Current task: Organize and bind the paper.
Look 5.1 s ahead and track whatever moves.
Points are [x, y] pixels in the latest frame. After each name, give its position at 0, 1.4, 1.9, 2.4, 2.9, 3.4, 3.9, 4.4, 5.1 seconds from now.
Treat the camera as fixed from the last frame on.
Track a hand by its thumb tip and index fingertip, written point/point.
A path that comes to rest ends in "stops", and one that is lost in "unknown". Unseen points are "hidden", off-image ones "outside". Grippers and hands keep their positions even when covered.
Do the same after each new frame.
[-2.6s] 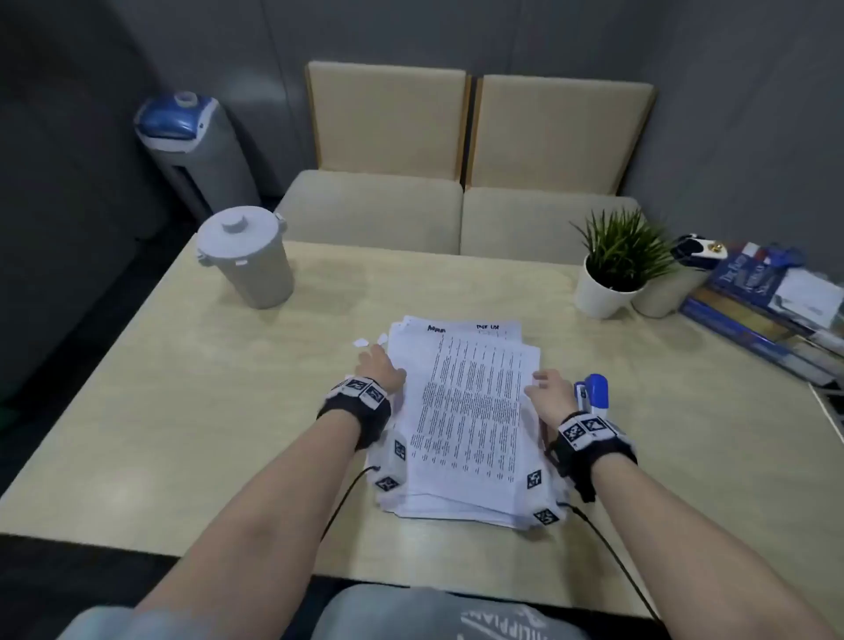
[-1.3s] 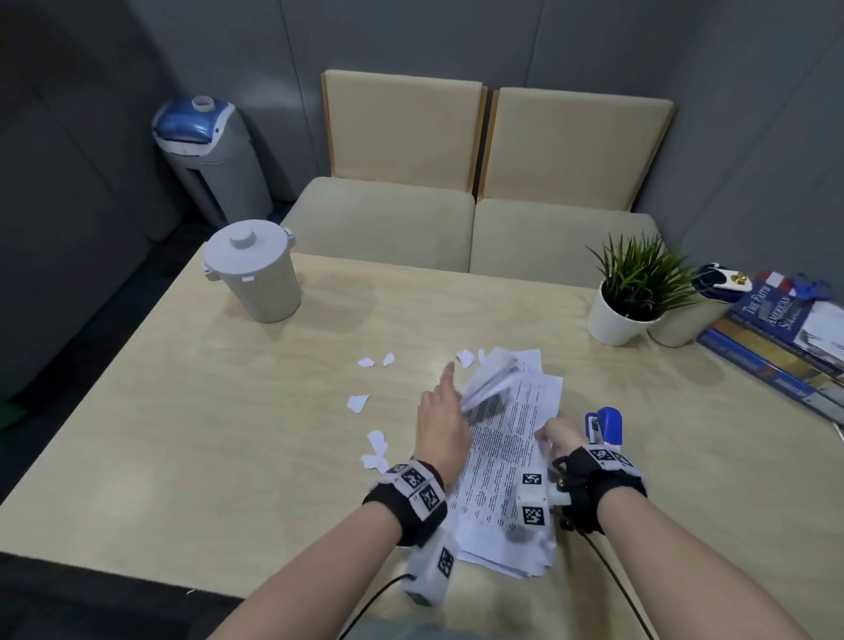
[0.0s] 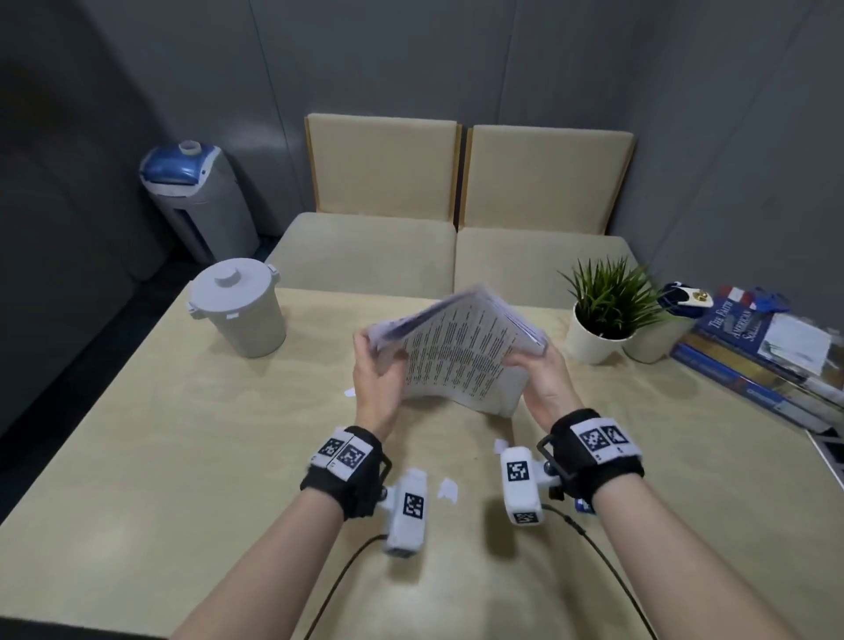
stack of printed paper: [456, 351] [460, 345] [458, 338] [452, 341] [453, 336] [449, 330] [477, 384] [493, 520] [484, 512]
blue and white stapler: [576, 470] [576, 470] [576, 470] [576, 470] [576, 470] [576, 470] [576, 470] [576, 470] [601, 456]
left hand: [406, 351]/[390, 330] [380, 275]/[386, 297] [404, 319]/[396, 296] [392, 334]/[396, 326] [398, 341]/[402, 333] [399, 339]/[406, 327] [409, 358]/[421, 338] [437, 414]/[426, 409] [422, 420]/[424, 426]
right hand: [499, 364]/[507, 332] [523, 323]/[524, 276] [508, 308]/[504, 301] [510, 338]/[514, 321] [502, 351]/[494, 329] [491, 344]/[492, 321] [535, 357]/[530, 335] [541, 500]/[554, 482] [578, 484]/[605, 473]

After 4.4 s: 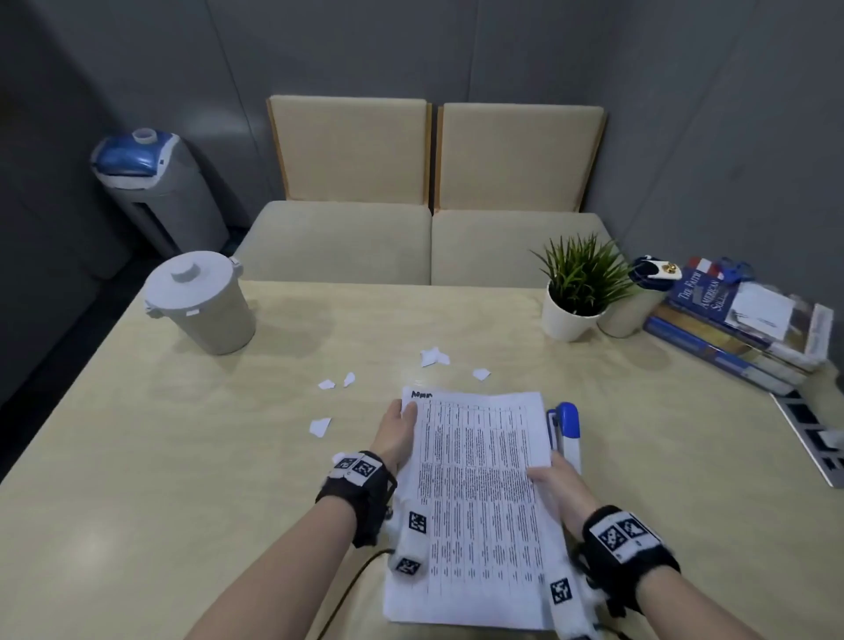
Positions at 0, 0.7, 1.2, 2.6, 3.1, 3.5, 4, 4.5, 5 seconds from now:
stack of printed paper: [475, 501] [466, 494] stops
blue and white stapler: [566, 433] [564, 436] [593, 426] [486, 362] [443, 335] [416, 350] [406, 352] stops
left hand: [412, 400]/[402, 397] [399, 408]/[401, 414] [398, 406]/[401, 411] [393, 402]/[399, 405] [393, 398]/[398, 402] [391, 392]/[401, 398] [397, 389]/[392, 397] [402, 386]/[389, 387] [396, 396]/[404, 404]
right hand: [521, 478]/[534, 459] [555, 460]/[582, 448] [590, 423]/[614, 432] [502, 360]/[505, 366] [434, 315]/[440, 323] [405, 333]/[411, 336] [394, 334]/[399, 346] stops

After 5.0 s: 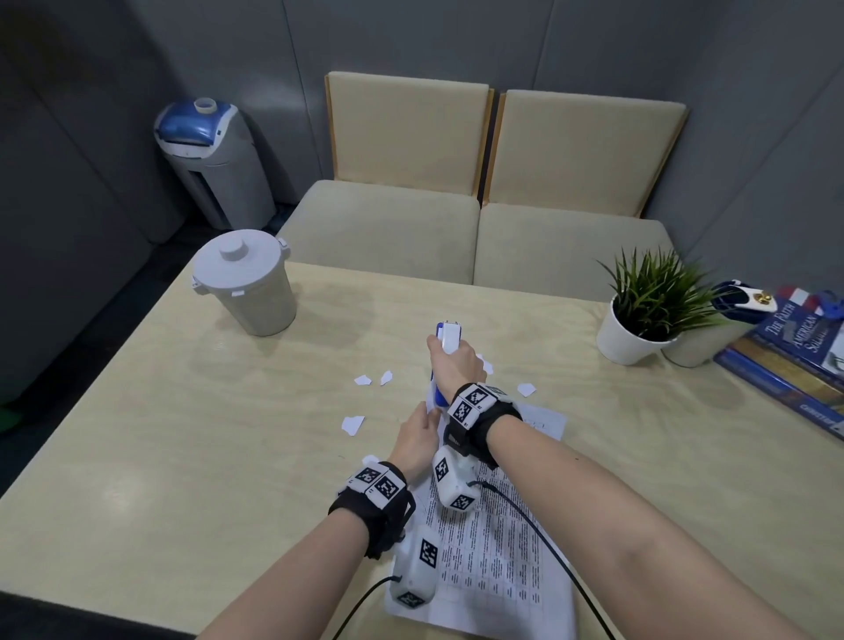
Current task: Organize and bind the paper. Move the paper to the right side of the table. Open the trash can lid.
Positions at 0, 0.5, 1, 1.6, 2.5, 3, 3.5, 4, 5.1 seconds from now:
stack of printed paper: [491, 515] [492, 515] [488, 516] [482, 509] [462, 503] [513, 463] [727, 533] [730, 521] [724, 509]
blue and white stapler: [446, 359] [443, 359] [444, 361] [494, 357] [580, 389] [586, 405] stops
left hand: [435, 405]/[442, 413] [439, 404]/[446, 406] [438, 406]/[443, 406] [430, 412]/[428, 396] [407, 408]/[394, 389] [444, 374]/[451, 365] [674, 544]/[662, 528] [688, 519]/[652, 494] [354, 433]/[357, 422]
right hand: [434, 337]/[438, 355] [431, 350]/[438, 356] [430, 352]/[436, 359] [488, 345]/[500, 352] [579, 397]/[592, 384] [573, 482]/[572, 444] [816, 585]/[808, 572] [837, 553]/[835, 524] [530, 462]/[526, 442]

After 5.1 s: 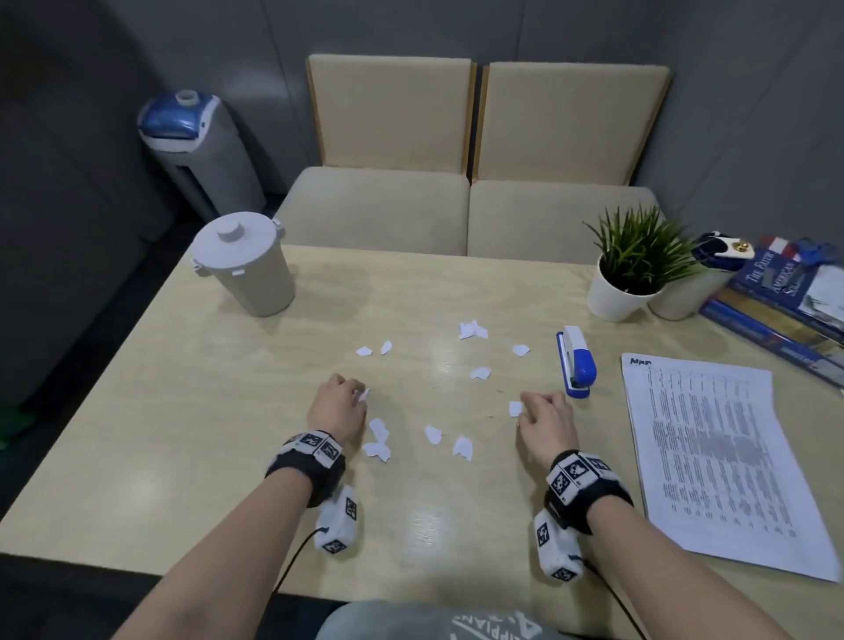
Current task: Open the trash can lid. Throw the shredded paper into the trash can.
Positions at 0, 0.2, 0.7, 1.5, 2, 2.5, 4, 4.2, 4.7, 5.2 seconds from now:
round grey trash can lid: [233, 239] [233, 239] [233, 234] [250, 243] [217, 263] [254, 398] [273, 402] stops
small grey trash can: [253, 278] [253, 278] [253, 278] [253, 278] [253, 278] [328, 275] [365, 273] stops
left hand: [359, 399]/[362, 390] [361, 404]/[362, 406] [288, 258]/[240, 227] [244, 227]/[230, 222] [207, 254]/[189, 246] [260, 400]/[248, 387] [359, 354]/[362, 347] [362, 356]/[360, 355] [357, 357]/[364, 352] [364, 360]/[367, 359]
right hand: [526, 414]/[522, 398] [522, 426]/[517, 411] [517, 398]/[516, 380] [495, 383]/[486, 363] [314, 287]/[300, 257] [348, 280]/[352, 279] [387, 345]/[391, 341] [390, 346]/[392, 344] [407, 351]/[410, 344] [393, 352]/[401, 353]

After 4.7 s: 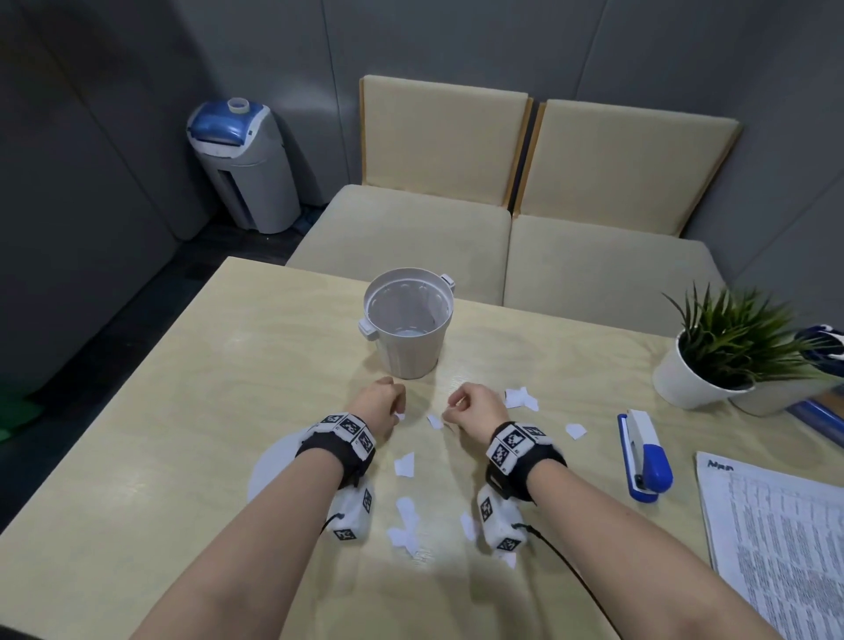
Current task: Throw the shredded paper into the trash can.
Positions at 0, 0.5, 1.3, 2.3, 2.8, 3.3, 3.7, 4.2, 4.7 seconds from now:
white paper scrap: [405, 465] [405, 465] hidden [383, 445] [381, 447] hidden hidden hidden hidden
white paper scrap: [516, 396] [516, 396] [516, 396] [511, 397] [503, 401] [486, 293] hidden hidden hidden
white paper scrap: [530, 402] [530, 402] [530, 402] [530, 402] [530, 402] [530, 402] [530, 402] [530, 402] [519, 431]
left hand: [389, 415]/[397, 410] [398, 423]/[402, 423] [411, 484]/[405, 447] [388, 460]/[379, 437] [388, 456]/[383, 449] [419, 315]/[408, 317] [388, 291]/[397, 277] [502, 428]/[497, 411] [501, 425]/[501, 419]
right hand: [447, 417]/[451, 409] [430, 416]/[440, 420] [539, 468]/[542, 444] [526, 400]/[518, 400] [520, 403]/[513, 405] [483, 308]/[496, 306] [453, 290]/[444, 273] [560, 514]/[561, 498] [571, 518]/[576, 502]

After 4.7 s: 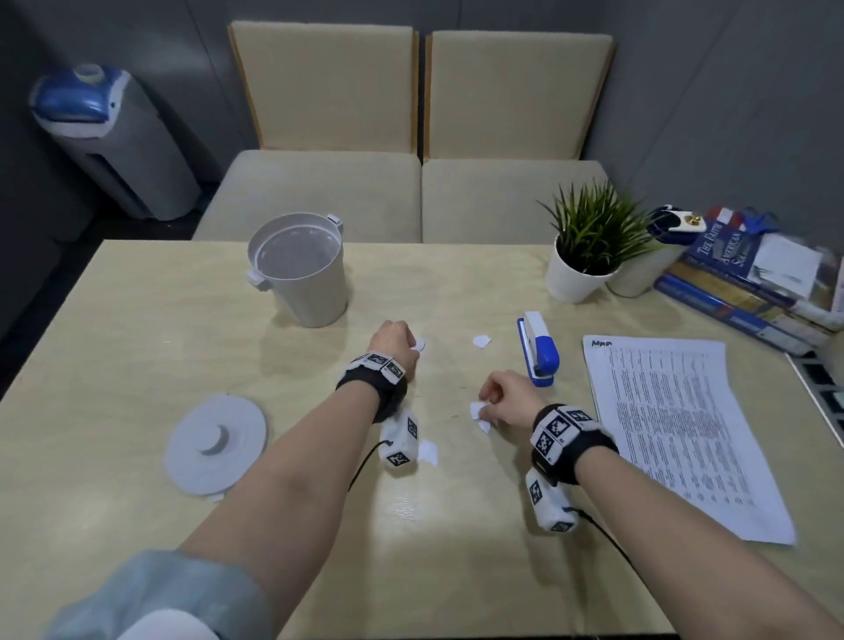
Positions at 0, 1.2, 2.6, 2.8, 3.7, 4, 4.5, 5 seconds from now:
white paper scrap: [481, 340] [481, 340] [455, 360] [419, 383] hidden hidden hidden hidden
white paper scrap: [479, 413] [480, 432] hidden hidden hidden hidden hidden hidden
white paper scrap: hidden hidden [399, 444] [389, 428] hidden hidden hidden hidden
white paper scrap: [332, 443] [332, 443] hidden hidden [327, 443] [343, 432] [338, 336] [292, 230]
white paper scrap: hidden hidden hidden hidden [328, 467] [340, 463] [323, 424] [265, 239]
left hand: [414, 350]/[413, 345] [428, 450]/[428, 446] [390, 441]/[392, 437] [379, 435]/[381, 427] [315, 478]/[312, 453] [329, 477]/[327, 459] [318, 433]/[306, 424] [264, 253]/[245, 245]
right hand: [482, 414]/[484, 399] [483, 429]/[484, 424] [466, 365]/[460, 362] [424, 395]/[425, 384] [343, 434]/[330, 431] [351, 441]/[349, 432] [340, 350]/[350, 334] [300, 239]/[303, 225]

